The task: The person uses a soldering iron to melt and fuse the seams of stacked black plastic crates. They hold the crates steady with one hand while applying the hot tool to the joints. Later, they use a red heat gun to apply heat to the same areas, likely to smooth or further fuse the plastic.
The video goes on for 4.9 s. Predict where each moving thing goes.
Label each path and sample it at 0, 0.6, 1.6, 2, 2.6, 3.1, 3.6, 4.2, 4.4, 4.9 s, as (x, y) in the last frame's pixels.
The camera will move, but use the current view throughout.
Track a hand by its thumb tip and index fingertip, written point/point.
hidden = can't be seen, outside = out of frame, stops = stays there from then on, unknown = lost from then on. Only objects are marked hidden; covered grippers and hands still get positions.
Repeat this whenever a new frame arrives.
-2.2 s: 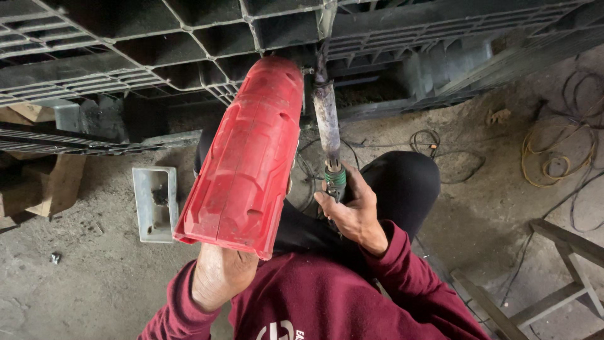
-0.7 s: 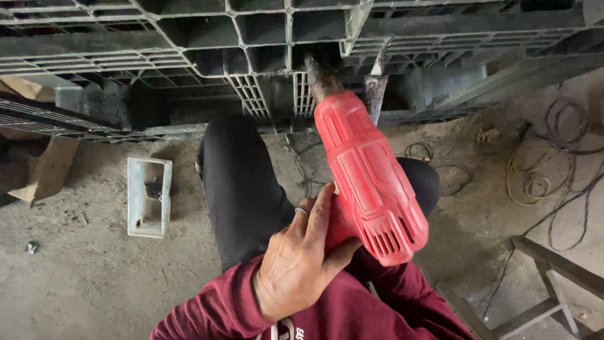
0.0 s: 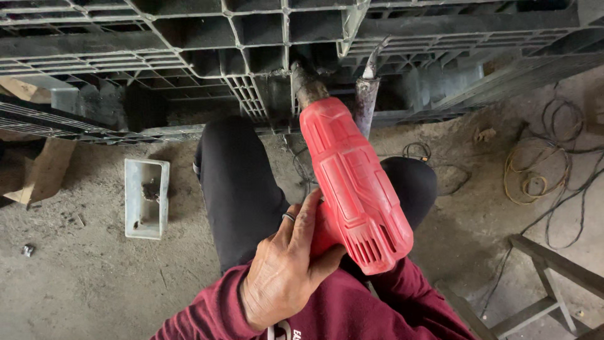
red heat gun: (351, 178) (350, 177) (330, 167) (329, 166) (319, 164) (269, 157) (253, 187) (265, 186) (256, 184) (260, 180)
green-handled soldering iron: (365, 109) (364, 110) (357, 111) (355, 112) (355, 121) (346, 160) (348, 162) (356, 172) (356, 176) (362, 175)
left hand: (340, 253)/(311, 185) (339, 254)/(309, 185) (329, 245)/(301, 179) (325, 243)/(302, 180) (312, 248)/(299, 189) (266, 249)/(250, 206) (245, 237)/(261, 201) (268, 220)/(267, 176) (266, 225)/(265, 184) (244, 261)/(246, 229)
right hand: (333, 190)/(343, 159) (332, 187)/(339, 156) (334, 189)/(336, 158) (335, 190)/(335, 159) (354, 176)/(332, 162) (327, 190)/(342, 162) (328, 190)/(342, 162) (342, 206)/(360, 176) (347, 215)/(367, 180) (364, 220)/(370, 170)

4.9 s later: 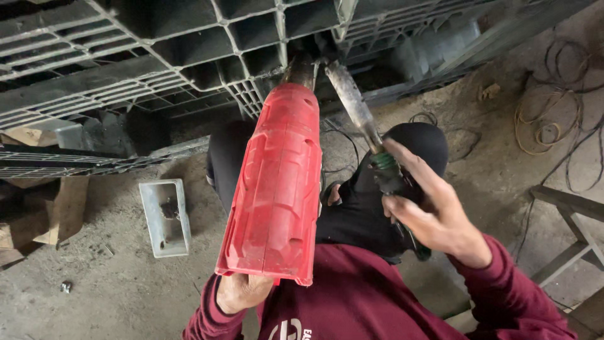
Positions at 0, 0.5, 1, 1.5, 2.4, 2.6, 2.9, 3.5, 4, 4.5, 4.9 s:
red heat gun: (277, 178) (292, 175) (312, 185) (315, 188) (315, 198) (314, 197) (314, 194) (309, 190) (307, 190) (302, 187) (302, 197)
green-handled soldering iron: (379, 155) (387, 163) (380, 156) (390, 136) (422, 122) (427, 125) (405, 139) (376, 155) (372, 168) (364, 187) (361, 183)
left hand: (277, 259)/(272, 228) (292, 264)/(284, 235) (304, 261)/(294, 209) (323, 260)/(289, 201) (320, 257)/(289, 215) (320, 257)/(288, 214) (321, 253)/(289, 212) (310, 255)/(285, 211) stops
right hand: (389, 199)/(387, 149) (415, 209)/(395, 178) (357, 184)/(378, 154) (359, 135)/(380, 104) (400, 137)/(425, 99) (410, 144)/(432, 104) (381, 147)/(402, 114) (349, 159)/(362, 132) (350, 171)/(362, 147) (347, 194)/(360, 177) (343, 192)/(355, 173)

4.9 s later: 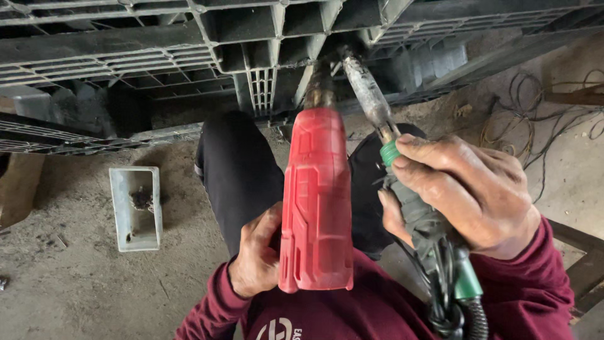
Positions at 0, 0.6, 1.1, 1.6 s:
red heat gun: (317, 191) (320, 191) (325, 194) (329, 191)
green-handled soldering iron: (404, 178) (389, 166) (423, 151) (445, 187)
right hand: (381, 185)/(403, 167) (367, 167)/(386, 150) (392, 153)/(420, 130) (418, 184)/(450, 167)

